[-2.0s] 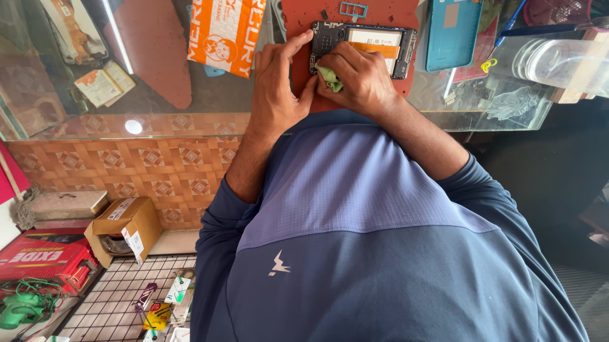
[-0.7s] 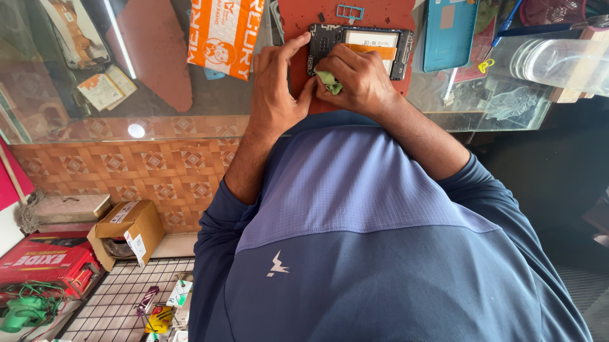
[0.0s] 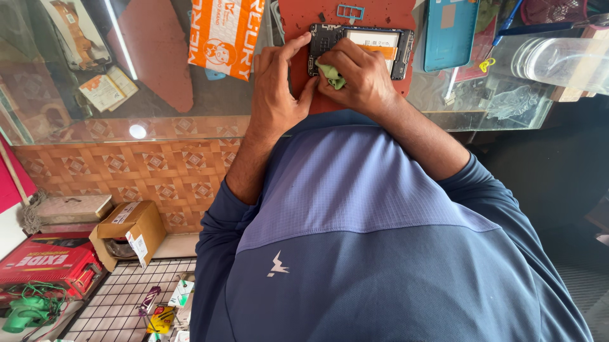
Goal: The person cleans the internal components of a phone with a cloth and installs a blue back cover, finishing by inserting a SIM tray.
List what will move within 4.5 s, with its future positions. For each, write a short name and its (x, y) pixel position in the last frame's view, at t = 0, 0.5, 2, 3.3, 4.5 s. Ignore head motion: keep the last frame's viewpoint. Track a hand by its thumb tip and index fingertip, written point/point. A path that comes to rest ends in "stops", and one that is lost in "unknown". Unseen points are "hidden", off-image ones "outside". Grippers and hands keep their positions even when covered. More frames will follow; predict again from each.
green cleaning cloth: (331, 77) (337, 84) (444, 122) hidden (453, 64)
blue phone back cover: (449, 32) (449, 32) (449, 32) (445, 44) (360, 96)
left hand: (313, 79)/(304, 37) (316, 77)/(304, 35) (344, 85)/(324, 17) (322, 20)/(315, 1) (333, 98)/(333, 79)
right hand: (321, 74)/(322, 60) (327, 81)/(329, 71) (425, 139)/(428, 119) (426, 69)/(472, 36) (376, 111)/(382, 102)

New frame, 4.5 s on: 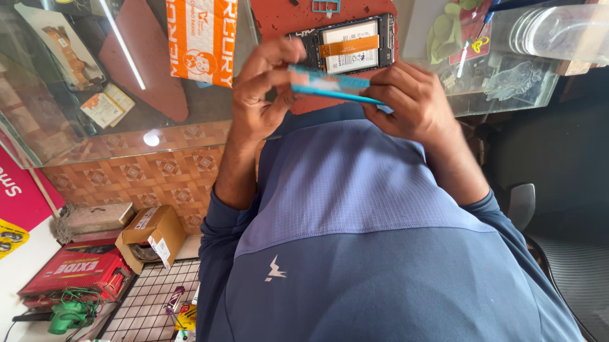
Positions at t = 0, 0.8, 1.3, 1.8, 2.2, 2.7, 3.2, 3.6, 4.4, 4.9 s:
green cleaning cloth: (444, 36) (444, 36) (418, 92) (433, 112) (400, 95) (386, 99) (384, 78) (396, 78) (372, 87) (375, 89)
blue phone back cover: (338, 87) (315, 84) (316, 88) (318, 85) (330, 95) (328, 98) (321, 88) (322, 87) (328, 97) (331, 98)
left hand: (311, 93)/(307, 73) (295, 50)/(296, 15) (295, 51)/(304, 22) (345, 56)/(341, 44) (375, 103)/(359, 91) (371, 90)/(366, 87) (361, 58)/(362, 63) (364, 73)/(358, 64) (310, 46)/(337, 48) (321, 49)/(342, 52)
right hand: (361, 100)/(364, 90) (435, 71)/(456, 55) (421, 90)/(420, 85) (442, 134)/(432, 117) (391, 88)/(394, 70) (384, 86)/(383, 83) (361, 76)/(371, 55) (377, 65)/(376, 61) (348, 73)/(357, 57) (353, 70)/(360, 59)

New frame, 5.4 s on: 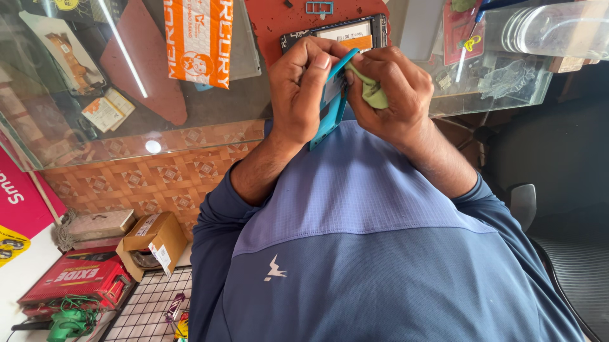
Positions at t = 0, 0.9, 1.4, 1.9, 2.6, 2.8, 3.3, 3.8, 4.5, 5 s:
green cleaning cloth: (370, 88) (364, 94) (369, 95) (369, 100) (368, 95) (371, 104) (379, 94) (369, 99) (352, 106) (373, 95)
blue phone back cover: (330, 99) (331, 98) (331, 99) (330, 101) (332, 97) (343, 90) (311, 92) (319, 91) (327, 88) (292, 79)
left hand: (320, 58)/(335, 70) (321, 58)/(334, 70) (318, 70)/(334, 73) (318, 69)/(335, 70) (325, 74)/(344, 59) (331, 95)/(337, 57) (372, 114)/(347, 92) (296, 64)/(320, 57) (314, 70)/(330, 70) (341, 97)/(328, 71)
right hand: (351, 70)/(359, 59) (350, 80)/(360, 75) (344, 81)/(362, 77) (346, 88)/(360, 81) (343, 80)/(358, 80) (343, 92)/(358, 87) (357, 103)/(353, 91) (346, 81)/(355, 69) (340, 81)/(342, 64) (373, 90)/(355, 82)

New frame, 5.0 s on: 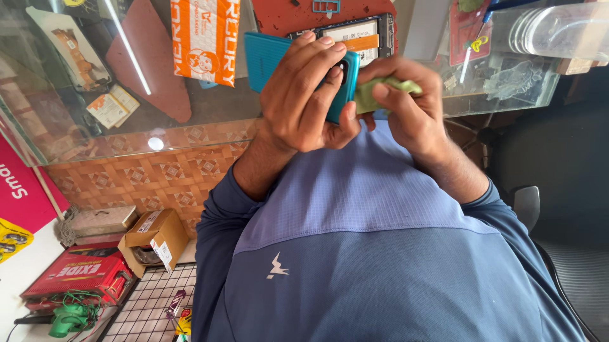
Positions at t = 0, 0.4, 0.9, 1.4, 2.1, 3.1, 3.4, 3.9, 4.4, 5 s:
green cleaning cloth: (383, 93) (388, 71) (400, 63) (402, 62) (396, 73) (459, 139) (456, 88) (442, 24) (442, 24) hidden
blue phone back cover: (300, 76) (313, 89) (337, 99) (339, 101) (342, 103) (332, 93) (338, 84) (314, 82) (276, 86) (276, 91)
left hand: (349, 96)/(336, 69) (323, 64)/(329, 41) (343, 79)/(345, 49) (346, 79)/(351, 49) (343, 76)/(345, 53) (330, 50)/(335, 44) (326, 33)/(330, 40) (284, 29)/(294, 57) (230, 28)/(264, 55) (222, 42)/(254, 65)
right hand: (380, 89)/(363, 81) (361, 73)/(361, 79) (371, 61)/(368, 64) (370, 59)/(373, 70) (359, 68)/(379, 73) (447, 145)/(437, 136) (438, 107)/(452, 81) (423, 139)/(420, 137) (417, 77)/(433, 43) (438, 60)/(473, 28)

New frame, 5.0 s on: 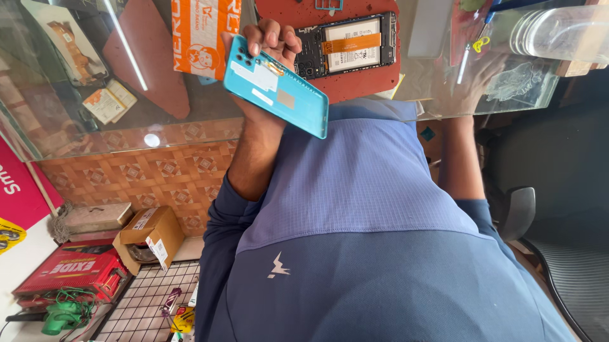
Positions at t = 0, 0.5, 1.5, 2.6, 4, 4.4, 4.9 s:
blue phone back cover: (277, 87) (318, 102) (344, 119) (341, 105) (338, 98) stops
small button with flex cable: (273, 67) (309, 84) hidden hidden hidden hidden hidden
left hand: (223, 36)/(255, 60) (267, 57)/(290, 76) (297, 119)/(297, 110) (293, 107)/(292, 103) stops
right hand: (438, 60)/(474, 30) (404, 111)/(405, 95) (326, 109)/(326, 97) (322, 92)/(319, 83) (325, 80)/(312, 70) (334, 86)/(313, 70) (322, 82)/(311, 70)

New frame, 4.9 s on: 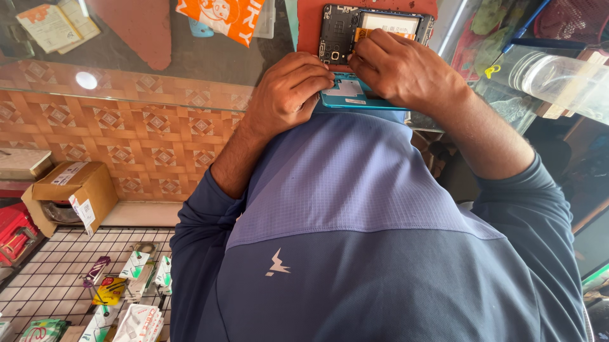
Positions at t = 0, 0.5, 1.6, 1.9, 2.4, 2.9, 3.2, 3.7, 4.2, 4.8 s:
small button with flex cable: hidden hidden hidden (383, 63) (373, 77) (361, 68) (359, 65) (353, 58) stops
left hand: (323, 87)/(327, 84) (320, 90)/(327, 84) (313, 91)/(326, 80) (305, 101)/(324, 89) (368, 86)/(366, 82) (358, 76)/(355, 76) (354, 70)/(351, 67) (331, 34)/(318, 36) stops
right hand: (363, 72)/(356, 57) (372, 78)/(363, 58) (373, 23)/(377, 24) (385, 64)/(395, 55) (382, 79)/(383, 70) (369, 74)/(372, 69) (367, 67)/(372, 63) (358, 58)/(365, 56) (356, 57)/(365, 55) (356, 59)/(369, 52)

